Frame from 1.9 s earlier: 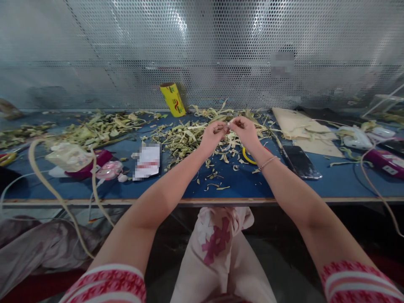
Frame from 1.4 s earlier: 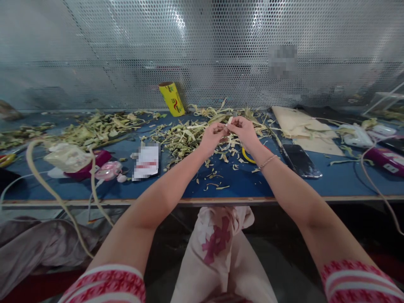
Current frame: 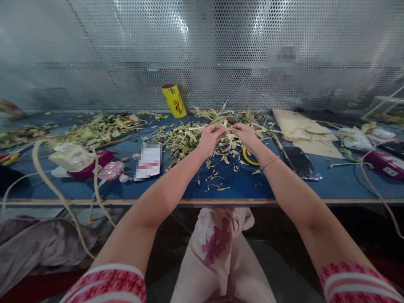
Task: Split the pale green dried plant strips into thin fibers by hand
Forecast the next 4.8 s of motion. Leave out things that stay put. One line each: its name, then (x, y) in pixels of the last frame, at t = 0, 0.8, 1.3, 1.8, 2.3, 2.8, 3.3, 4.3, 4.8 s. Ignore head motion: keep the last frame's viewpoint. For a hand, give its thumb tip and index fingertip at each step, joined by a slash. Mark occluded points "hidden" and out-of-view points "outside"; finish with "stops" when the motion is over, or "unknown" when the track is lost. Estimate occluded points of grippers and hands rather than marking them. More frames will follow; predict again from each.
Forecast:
left hand: (228, 127)/(224, 130) (230, 129)/(228, 135) (230, 124)/(226, 135) (232, 129)/(227, 138) (234, 134)/(230, 141) (233, 135)/(230, 137) (234, 133)/(230, 135) (228, 129)/(227, 130) (233, 131)/(229, 132)

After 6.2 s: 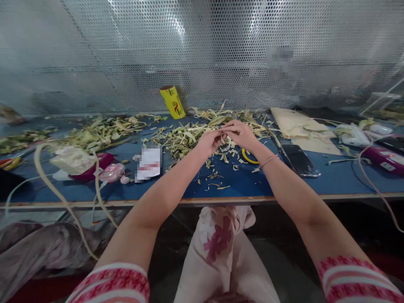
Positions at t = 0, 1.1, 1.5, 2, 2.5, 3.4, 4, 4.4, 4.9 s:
pale green dried plant strip: (222, 131) (226, 128) (228, 127) (228, 127) (226, 125) (226, 125) (223, 126) (225, 123) (226, 124)
left hand: (225, 132)/(223, 129) (227, 132)/(222, 129) (225, 128)/(226, 128) (229, 130)/(231, 129) (230, 131)/(226, 132) (225, 123)/(222, 129) (229, 125)/(223, 133) stops
right hand: (227, 132)/(219, 133) (230, 129)/(225, 130) (231, 130)/(226, 132) (231, 130)/(227, 133) (230, 130)/(226, 132) (227, 131)/(227, 123) (226, 130)/(223, 132) (226, 125)/(225, 127) (223, 128)/(226, 125)

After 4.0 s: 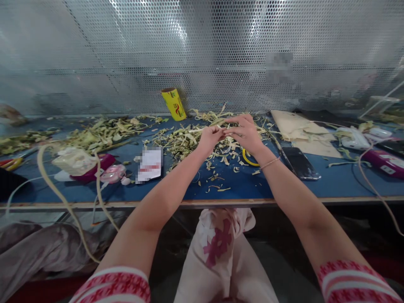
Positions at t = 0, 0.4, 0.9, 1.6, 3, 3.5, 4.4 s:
pale green dried plant strip: (223, 129) (226, 126) (226, 126) (228, 128) (231, 133) (228, 129) (227, 128)
left hand: (229, 127)/(223, 136) (231, 131)/(229, 132) (228, 129)/(225, 132) (228, 131)/(225, 136) (233, 134)/(229, 138) (236, 131)/(230, 140) (230, 129)/(226, 133)
right hand: (226, 132)/(223, 134) (227, 127)/(226, 129) (223, 131)/(227, 127) (225, 132)/(228, 130) (225, 127)/(228, 126) (229, 125)/(231, 131) (229, 126)/(232, 132)

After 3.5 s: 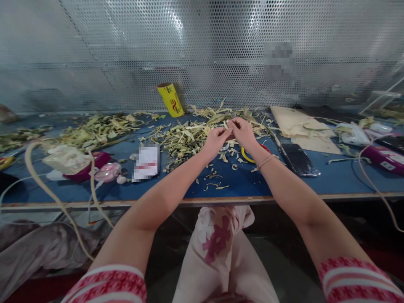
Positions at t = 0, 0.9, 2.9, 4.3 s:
left hand: (235, 127)/(228, 137) (229, 125)/(225, 129) (226, 127)/(228, 125) (227, 131)/(231, 133)

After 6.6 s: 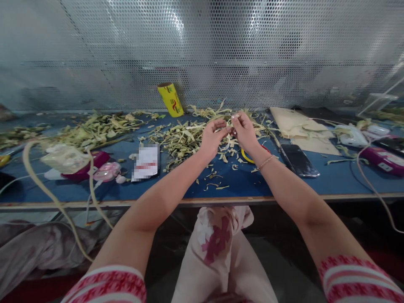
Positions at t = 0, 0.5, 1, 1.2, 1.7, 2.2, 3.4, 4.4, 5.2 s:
pale green dried plant strip: (232, 122) (232, 121) (228, 124) (228, 123) (230, 123) (230, 121) (230, 122) (220, 127) (222, 126)
left hand: (231, 126)/(225, 123) (225, 124)/(224, 123) (223, 121)/(222, 121) (224, 123)/(227, 123) (227, 122)/(225, 126) (230, 123)/(226, 126) (228, 126)/(225, 127) unknown
right hand: (231, 115)/(234, 122) (230, 114)/(235, 122) (227, 116)/(232, 123) (228, 115)/(232, 123) (229, 115)/(233, 123) (232, 115)/(234, 123) (232, 114)/(235, 122) (219, 125)/(223, 130) (221, 121)/(225, 128)

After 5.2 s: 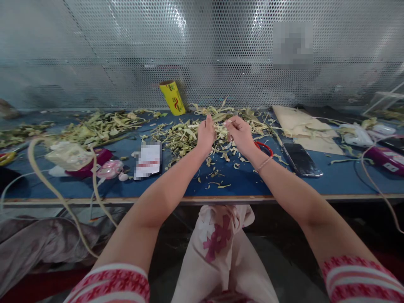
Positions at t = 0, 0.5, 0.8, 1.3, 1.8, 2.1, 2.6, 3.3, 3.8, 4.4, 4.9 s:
pale green dried plant strip: (224, 124) (226, 123) (229, 122) (225, 124) (224, 125) (229, 122) (226, 123) (230, 122) (228, 123) (233, 120) (232, 122)
left hand: (211, 111)/(215, 126) (210, 108)/(213, 124) (218, 110)/(215, 126) (205, 107)/(207, 124) (212, 109)/(216, 126) (228, 117)/(225, 128) (229, 121)/(225, 127) (231, 127)/(228, 136) (228, 123)/(224, 133) (232, 123)/(228, 131) (231, 126)/(231, 126)
right hand: (224, 119)/(227, 126) (228, 116)/(232, 122) (231, 115)/(235, 122) (226, 121)/(229, 126) (224, 120)/(226, 128) (226, 120)/(229, 126) (225, 118)/(231, 127) (227, 120)/(233, 129) (224, 119)/(232, 126) (229, 117)/(235, 128) (228, 119)/(235, 127)

